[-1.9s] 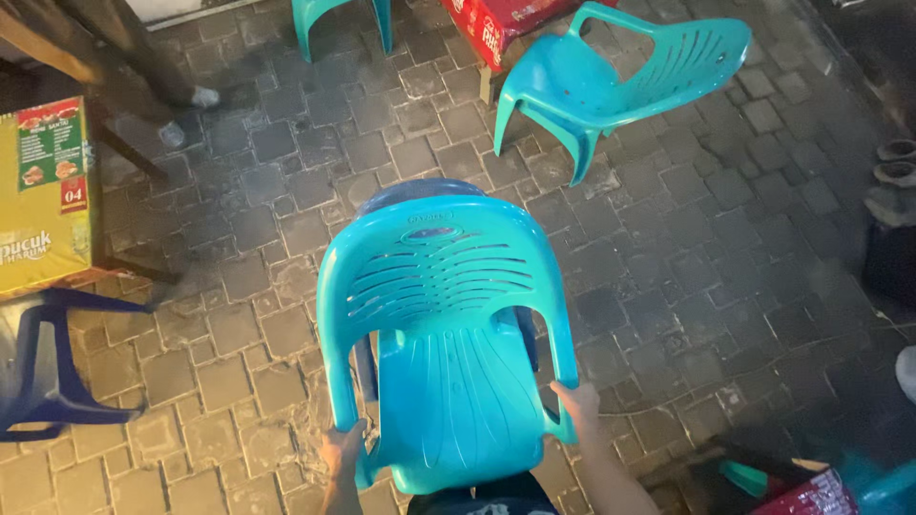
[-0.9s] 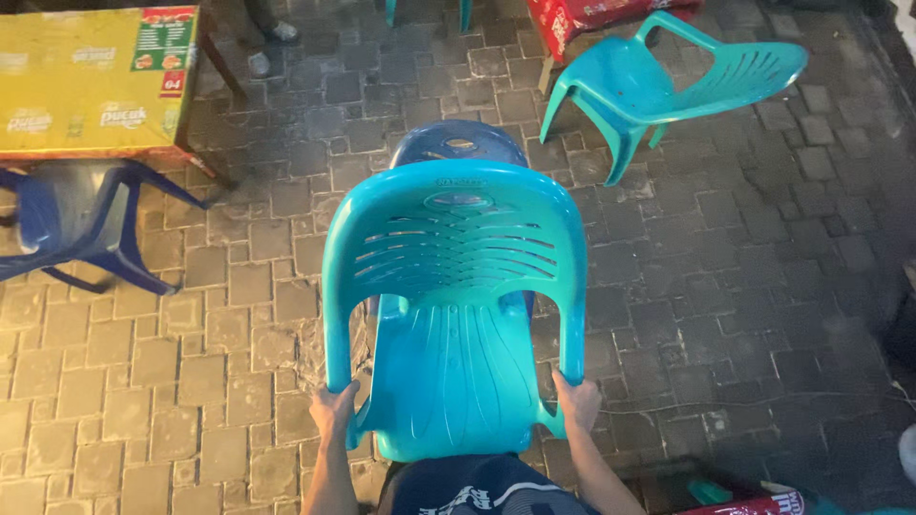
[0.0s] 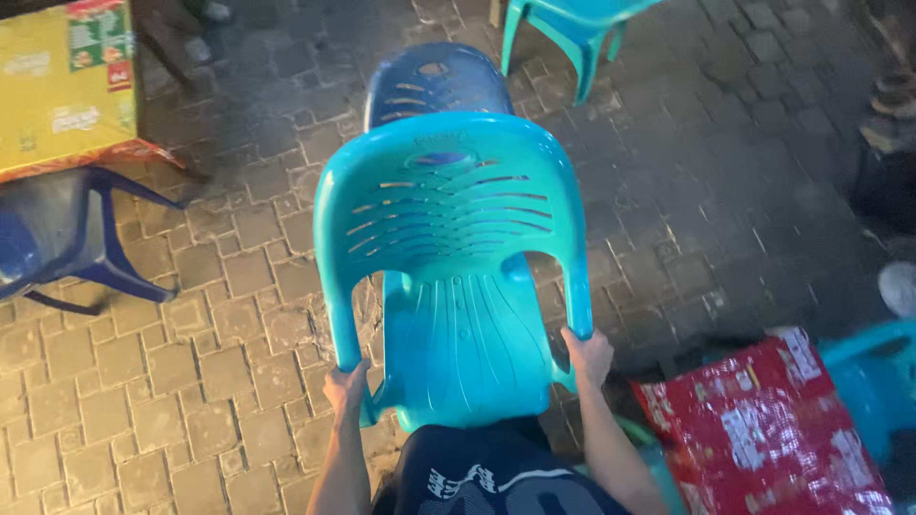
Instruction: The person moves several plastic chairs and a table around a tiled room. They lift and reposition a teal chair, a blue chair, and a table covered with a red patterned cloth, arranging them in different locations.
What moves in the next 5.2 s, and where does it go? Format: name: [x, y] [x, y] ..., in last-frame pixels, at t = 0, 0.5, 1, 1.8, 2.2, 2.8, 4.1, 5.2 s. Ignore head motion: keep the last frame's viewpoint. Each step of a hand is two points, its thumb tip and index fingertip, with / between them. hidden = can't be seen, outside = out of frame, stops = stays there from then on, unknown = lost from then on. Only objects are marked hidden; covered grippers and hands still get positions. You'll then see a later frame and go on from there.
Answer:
teal plastic armchair: [455, 279] [462, 312] [454, 344] [372, 372] [324, 374] [247, 391] [93, 426] outside
left hand: [368, 356]/[354, 368] [369, 397]/[359, 410] [374, 440]/[361, 454] [343, 498]/[336, 512] [309, 502]/outside [246, 511]/outside outside outside
right hand: [562, 325]/[579, 335] [570, 370]/[587, 380] [563, 383]/[581, 390] [478, 353]/[501, 350] [423, 340]/[442, 333] [340, 335]/[362, 314] [211, 309]/[237, 285] [17, 380]/[34, 354]

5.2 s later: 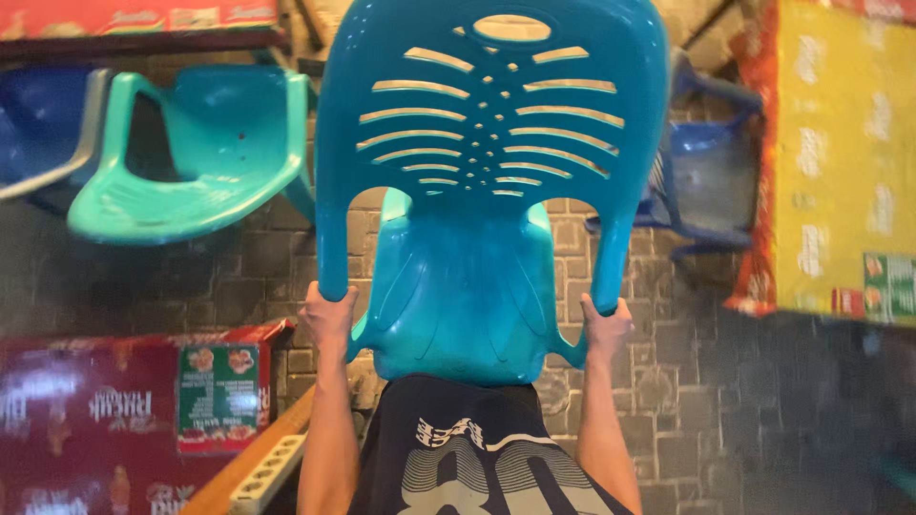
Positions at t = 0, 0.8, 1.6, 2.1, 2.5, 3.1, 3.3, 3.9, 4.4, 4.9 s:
teal plastic armchair: [472, 207] [393, 227] [332, 280] [287, 286] [278, 284] [312, 298] [331, 289] [401, 289] [417, 291] [413, 291]
left hand: [353, 288]/[332, 293] [364, 379]/[338, 399] [317, 462]/[312, 495] [261, 484]/[266, 501] [264, 455]/[278, 474] [338, 438]/[348, 453] [382, 422]/[387, 444] [429, 383]/[431, 401] [435, 363]/[428, 393] [440, 362]/[418, 390]
right hand: [583, 296]/[601, 309] [553, 227]/[571, 221] [445, 214]/[443, 167] [371, 200]/[362, 153] [332, 174]/[318, 134] [344, 193]/[325, 161] [384, 203]/[377, 176] [439, 210]/[448, 192] [444, 220]/[443, 199] [445, 230]/[435, 208]

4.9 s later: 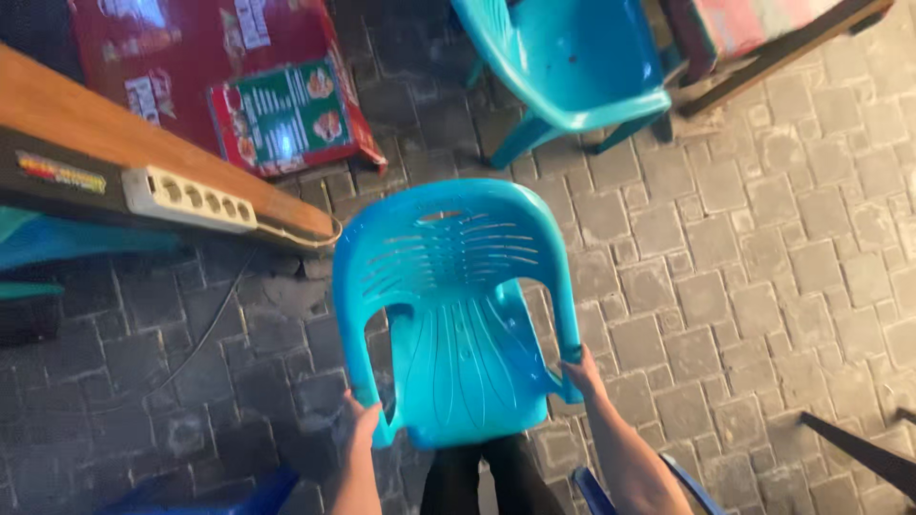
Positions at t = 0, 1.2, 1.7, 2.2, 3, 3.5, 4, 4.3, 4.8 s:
teal plastic armchair: [455, 305] [411, 286] [411, 286] [411, 286] [411, 286] [411, 286] hidden hidden hidden
left hand: [387, 387]/[346, 367] [697, 455]/[687, 431] [750, 429]/[738, 413] [807, 416]/[795, 408] outside outside outside outside outside
right hand: [550, 351]/[572, 330] [728, 467]/[713, 442] [797, 451]/[777, 425] [845, 454]/[838, 435] outside outside outside outside outside

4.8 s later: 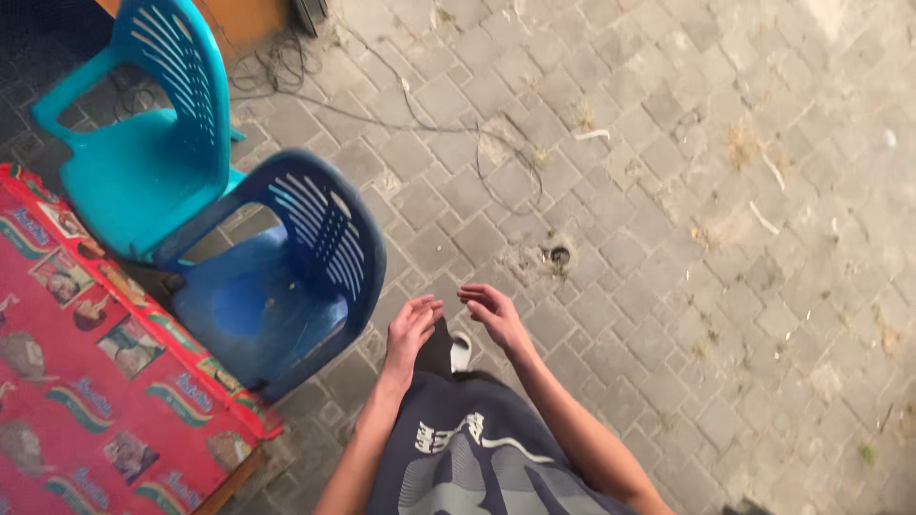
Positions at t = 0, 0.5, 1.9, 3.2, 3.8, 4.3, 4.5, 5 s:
left hand: [427, 312]/[432, 299] [396, 121]/[398, 117] [19, 9]/[27, 24] outside outside outside outside outside
right hand: [471, 301]/[466, 286] [428, 102]/[422, 96] outside outside outside outside outside outside

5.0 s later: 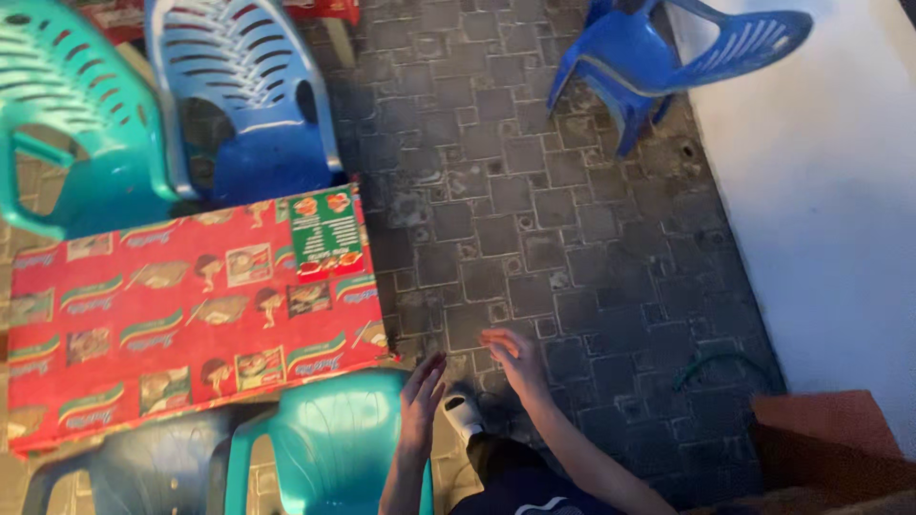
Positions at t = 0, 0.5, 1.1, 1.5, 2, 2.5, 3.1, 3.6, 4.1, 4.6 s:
blue plastic armchair: [601, 11] [601, 11] [601, 11] [601, 11] [601, 11] [601, 11] [601, 11] [601, 11] [622, 4] [602, 19]
left hand: [432, 372]/[436, 354] [475, 331]/[480, 317] [458, 278]/[465, 269] [488, 153]/[495, 154] [537, 41]/[541, 49] outside outside outside outside outside
right hand: [491, 343]/[483, 334] [561, 327]/[552, 320] [533, 266]/[529, 260] [549, 134]/[544, 128] [585, 56]/[582, 54] outside outside outside outside outside

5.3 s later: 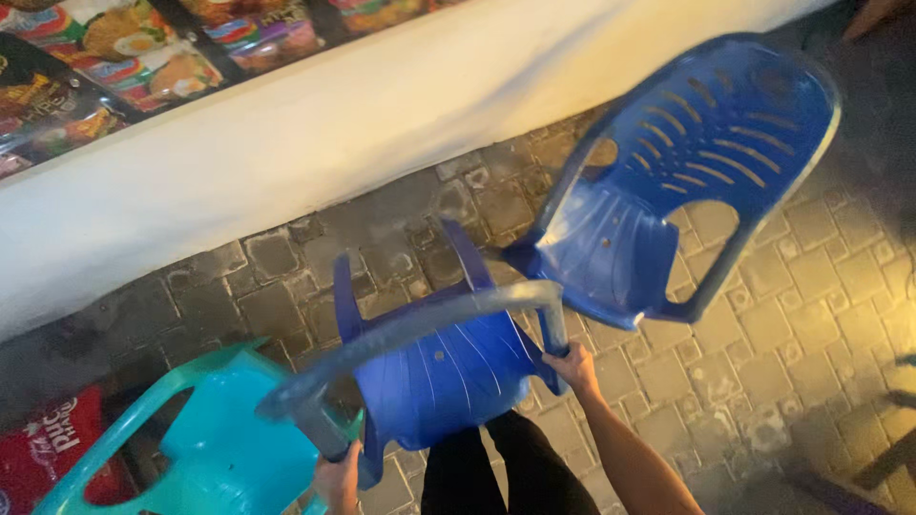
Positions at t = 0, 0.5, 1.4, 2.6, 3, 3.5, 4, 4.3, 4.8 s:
blue plastic armchair: [434, 351] [461, 413] [569, 382] [654, 233] [660, 208] [654, 212] [647, 198] stops
left hand: [359, 433]/[337, 445] [372, 498]/[345, 486] [474, 420]/[447, 400] [576, 248]/[544, 230] [610, 212]/[580, 179] [626, 242]/[600, 213] [660, 253]/[625, 236] [630, 262]/[600, 251] [527, 344]/[506, 329]
right hand: [537, 352]/[557, 348] [591, 443]/[604, 429] outside [748, 340]/[762, 356] [752, 295]/[780, 299] [713, 302]/[737, 297] [699, 263]/[709, 248] [670, 250]/[667, 237] [539, 304]/[531, 295]

